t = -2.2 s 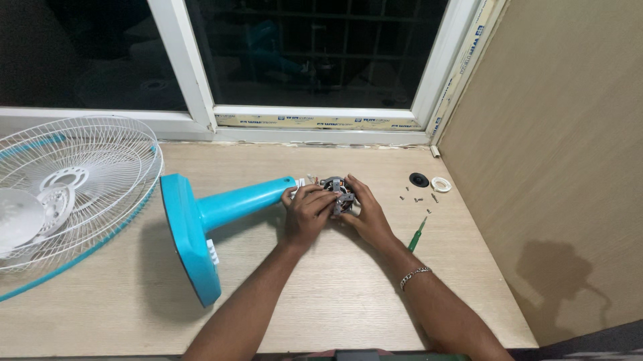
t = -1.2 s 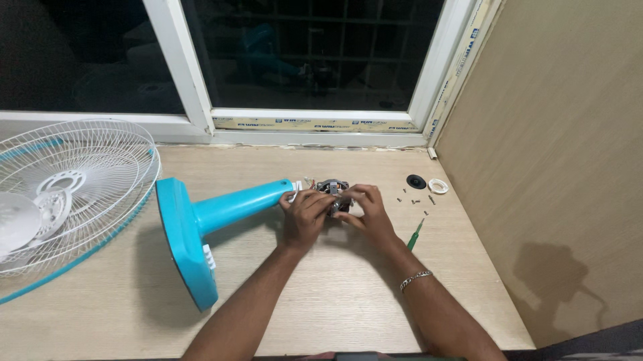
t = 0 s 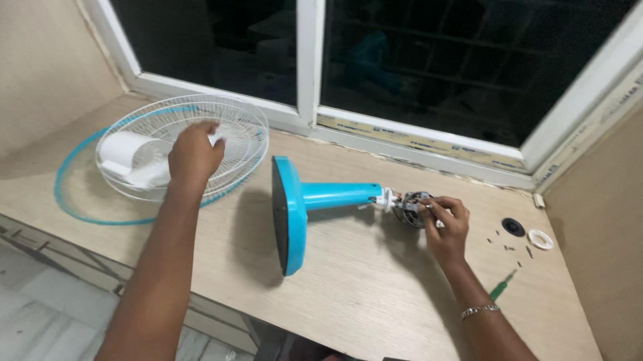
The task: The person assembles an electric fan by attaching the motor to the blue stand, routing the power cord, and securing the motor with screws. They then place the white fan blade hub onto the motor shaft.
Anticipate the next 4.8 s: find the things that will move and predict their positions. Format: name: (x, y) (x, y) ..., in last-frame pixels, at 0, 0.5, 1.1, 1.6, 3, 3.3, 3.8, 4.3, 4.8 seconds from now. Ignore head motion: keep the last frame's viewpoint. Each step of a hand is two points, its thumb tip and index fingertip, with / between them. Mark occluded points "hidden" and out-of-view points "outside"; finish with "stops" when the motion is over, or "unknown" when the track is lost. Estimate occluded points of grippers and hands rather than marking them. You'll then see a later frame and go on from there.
round white perforated motor cover: (184, 160) (170, 162) (388, 175) (440, 201) (417, 212) (421, 212) (422, 214) (427, 212) (418, 216)
left hand: (224, 143)/(218, 127) (196, 157)/(193, 151) (350, 182)/(347, 167) (413, 205)/(411, 191) (382, 221)/(398, 183) (392, 204)/(402, 187) (400, 206)/(405, 194) (399, 205)/(403, 198) (402, 217)/(404, 179)
right hand: (421, 210)/(423, 203) (421, 206)/(422, 199) (422, 208)/(421, 197) (430, 214)/(439, 198) (420, 223)/(447, 208) (420, 222)/(452, 201) (457, 215)/(459, 199) (426, 227)/(436, 209) (423, 220)/(426, 211)

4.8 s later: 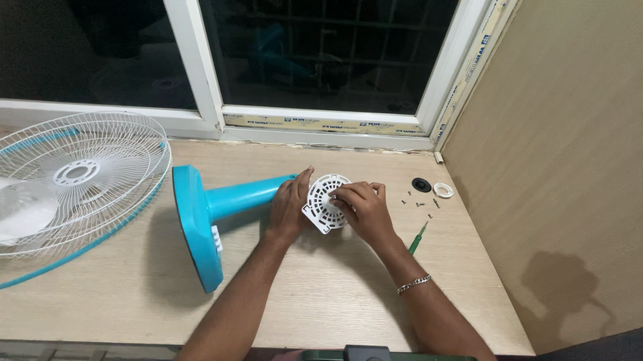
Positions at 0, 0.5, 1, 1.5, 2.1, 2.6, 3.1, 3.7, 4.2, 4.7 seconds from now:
round white perforated motor cover: (330, 201) (332, 199) (336, 196) (336, 194) (340, 192) (336, 198) stops
left hand: (319, 206)/(310, 169) (271, 195)/(277, 174) (347, 227)/(338, 178) (343, 221)/(348, 186) (340, 201)/(340, 191) (340, 201)/(340, 193) (343, 203)/(342, 192) (343, 204)/(339, 200) stops
right hand: (334, 204)/(334, 194) (338, 196)/(338, 188) (339, 196)/(338, 186) (338, 197)/(338, 188) (352, 194)/(366, 170) (341, 212)/(348, 182) (326, 236)/(356, 179) (333, 230)/(357, 174) stops

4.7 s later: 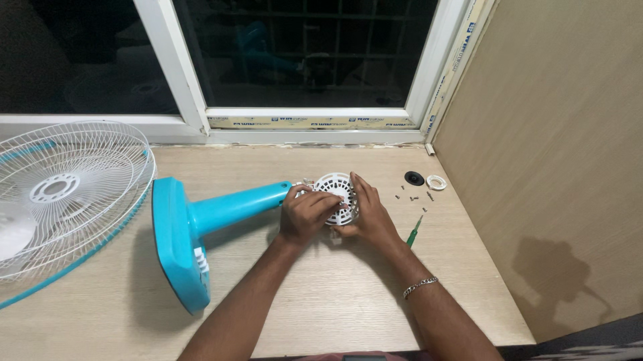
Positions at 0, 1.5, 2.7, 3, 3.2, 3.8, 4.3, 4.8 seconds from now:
right hand: (333, 235)/(352, 174) (392, 179)/(394, 171) (396, 199)/(399, 199) (394, 198)/(398, 198) (392, 197)/(397, 197) (394, 196)/(392, 195) (398, 196)/(399, 199) (396, 199)/(404, 198)

